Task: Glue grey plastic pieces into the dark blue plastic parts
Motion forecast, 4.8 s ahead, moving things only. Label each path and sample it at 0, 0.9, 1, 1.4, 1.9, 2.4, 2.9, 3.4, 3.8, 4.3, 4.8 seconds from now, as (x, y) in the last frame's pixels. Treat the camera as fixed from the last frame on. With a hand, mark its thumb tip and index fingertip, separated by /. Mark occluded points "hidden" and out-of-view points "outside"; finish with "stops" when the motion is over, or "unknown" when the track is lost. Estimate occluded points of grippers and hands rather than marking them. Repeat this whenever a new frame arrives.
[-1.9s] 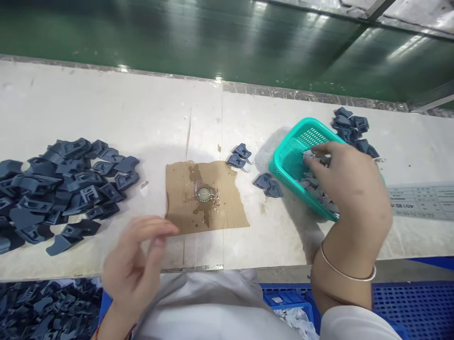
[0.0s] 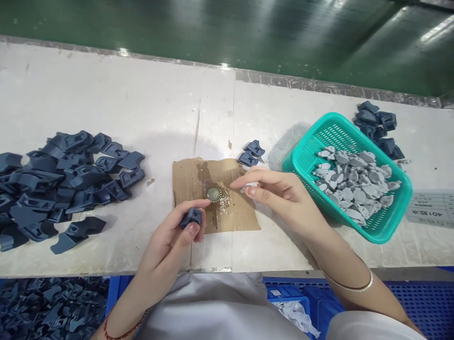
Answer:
dark blue plastic part: (192, 219) (202, 229) (203, 229) (202, 231) (198, 228) (200, 225) (202, 225) (203, 224) (203, 224) (207, 232) (205, 233)
small grey plastic piece: (250, 187) (215, 195) (215, 194) (213, 194) (224, 188) (226, 196) (216, 214) (213, 214) (213, 217) (219, 224) (216, 225)
left hand: (194, 222)/(208, 206) (211, 233)/(215, 227) (213, 234)/(216, 227) (211, 234)/(214, 227) (210, 233)/(208, 225) (210, 227)/(212, 223) (210, 227)/(211, 224) (212, 226)/(214, 222) (211, 226)/(214, 222) (216, 233)/(216, 235) (216, 233)/(212, 242)
right hand: (242, 188)/(231, 189) (223, 198)/(210, 195) (224, 198)/(209, 196) (223, 200)/(210, 198) (228, 188)/(220, 187) (229, 196)/(221, 195) (220, 212)/(211, 214) (218, 213)/(209, 215) (219, 216)/(207, 218) (216, 227)/(222, 228) (209, 229)/(225, 238)

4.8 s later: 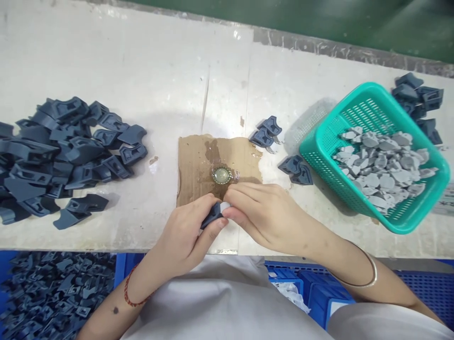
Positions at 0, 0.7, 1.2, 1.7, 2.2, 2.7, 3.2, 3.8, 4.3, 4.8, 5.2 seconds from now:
dark blue plastic part: (212, 215) (276, 130) (284, 141) stops
dark blue plastic part: (117, 168) (117, 168) (112, 171) (134, 177) (176, 198) (206, 202) (193, 198) (204, 204) (205, 215) (209, 210) (205, 205)
small grey plastic piece: (225, 207) (287, 133) hidden hidden hidden hidden hidden hidden hidden hidden hidden
small grey plastic piece: hidden hidden hidden (343, 153) (358, 132) (304, 154) (243, 167) (225, 175) (226, 173) (237, 167) (235, 168)
left hand: (225, 216)/(220, 225) (169, 193)/(173, 178) (132, 174)/(117, 153) (153, 188)/(137, 161) (181, 190)/(177, 183) (209, 204)/(212, 196) (196, 204)/(198, 184) (214, 214)/(209, 195) (221, 220)/(221, 195) (210, 214)/(215, 205) (205, 211)/(214, 195)
right hand: (220, 210)/(234, 220) (292, 130)/(287, 148) (372, 134)/(355, 126) (347, 162)/(334, 153) (358, 132)/(354, 125) (305, 153)/(304, 145) (243, 171)/(236, 166) (231, 180)/(217, 179) (230, 177)/(218, 177) (236, 168)/(233, 162) (234, 169)/(229, 164)

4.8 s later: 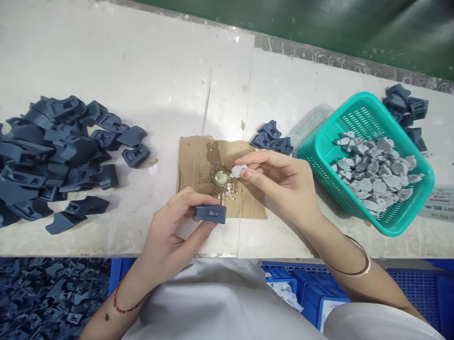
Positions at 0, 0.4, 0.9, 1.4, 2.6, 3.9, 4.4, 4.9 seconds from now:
dark blue plastic part: (210, 213) (206, 209) (214, 212) (212, 211) (213, 217) (266, 168) (273, 134) (273, 134)
small grey plastic piece: (238, 171) (236, 171) (242, 188) (228, 203) (218, 197) (282, 150) hidden hidden
left hand: (211, 218)/(217, 209) (206, 215)/(217, 199) (212, 214)/(229, 205) (210, 211)/(226, 217) (212, 210)/(226, 210) (202, 218)/(217, 209) (193, 227)/(208, 223) (147, 172)/(137, 142)
right hand: (237, 172)/(234, 165) (235, 172)/(230, 167) (244, 190)/(243, 184) (232, 205)/(227, 203) (208, 239)/(205, 186) (246, 175)/(261, 153) (260, 145)/(282, 105) (345, 158)/(334, 146)

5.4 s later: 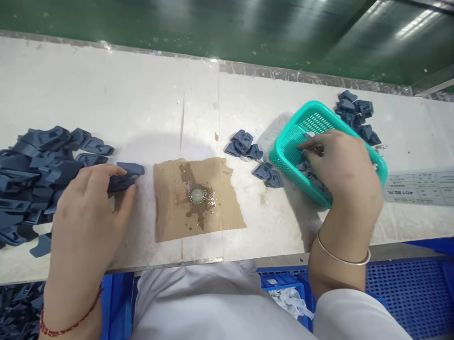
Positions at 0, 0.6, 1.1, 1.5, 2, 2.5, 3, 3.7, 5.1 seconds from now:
dark blue plastic part: (121, 182) (137, 192) (142, 200) (143, 208) (167, 212) (176, 216) (182, 215) (188, 221) (187, 225)
small grey plastic piece: hidden (297, 143) (287, 151) (287, 142) (213, 198) (203, 208) (204, 206) (202, 208) (191, 215)
metal bottle cap of glue: (197, 195) (197, 196) (199, 203) stops
left hand: (132, 186)/(124, 170) (154, 196)/(164, 178) (155, 205)/(170, 187) (147, 204)/(152, 199) (176, 217)/(178, 204) (183, 220)/(184, 204) (184, 217)/(185, 206) (192, 226)/(190, 214) (189, 226)/(190, 218)
right hand: (315, 155)/(298, 150) (300, 147)/(293, 145) (286, 156)/(282, 157) (274, 150)/(279, 132) (209, 205)/(211, 198) (207, 211)/(200, 214) (204, 210)/(202, 211) (202, 215)/(195, 208) (193, 218)/(188, 221)

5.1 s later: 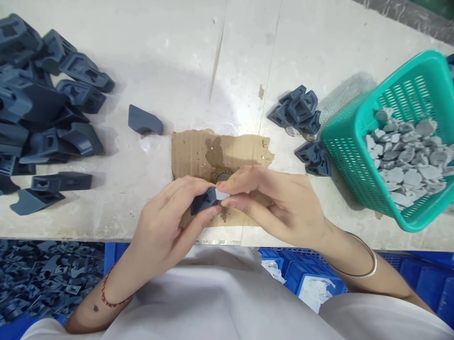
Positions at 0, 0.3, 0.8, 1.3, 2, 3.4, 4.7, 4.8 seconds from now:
dark blue plastic part: (204, 201) (199, 206) (202, 209) (204, 212) (322, 66) stops
dark blue plastic part: (145, 121) (145, 121) (145, 121) (145, 121) (139, 124) (177, 192) (159, 188) (154, 188)
small grey plastic piece: (223, 195) (224, 199) (221, 201) (230, 204) (312, 79) stops
small grey plastic piece: hidden hidden hidden hidden (413, 104) (370, 129) (223, 184) (224, 182)
left hand: (211, 205)/(216, 196) (211, 210)/(216, 205) (208, 210)/(216, 205) (218, 225)/(225, 201) (142, 136)/(146, 115) (194, 187)/(197, 180) (187, 183)/(181, 167) (182, 181)/(170, 176)
right hand: (225, 198)/(218, 202) (223, 212)/(221, 200) (220, 204)/(231, 213) (240, 207)/(245, 213) (426, 107)/(390, 102) (344, 143)/(371, 111) (237, 189)/(218, 193) (236, 188)/(219, 193)

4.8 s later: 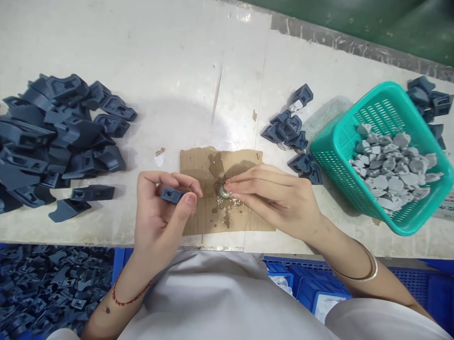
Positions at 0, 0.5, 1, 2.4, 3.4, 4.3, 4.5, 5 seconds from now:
dark blue plastic part: (172, 195) (175, 196) (183, 231) (202, 233) (204, 229) (202, 243) (218, 221) (298, 139)
small grey plastic piece: (227, 191) (238, 185) (244, 187) (214, 228) (218, 230) (212, 239) (242, 221) (316, 124)
left hand: (192, 190)/(183, 186) (197, 191)/(201, 184) (210, 218)/(191, 239) (219, 221)/(203, 238) (223, 217)/(208, 231) (216, 227)/(204, 245) (228, 226)/(225, 204) (204, 204)/(219, 202)
right hand: (237, 196)/(222, 200) (238, 189)/(237, 183) (244, 189)/(244, 181) (220, 237)/(219, 236) (228, 239)/(224, 245) (230, 246)/(217, 252) (251, 226)/(252, 237) (319, 126)/(324, 128)

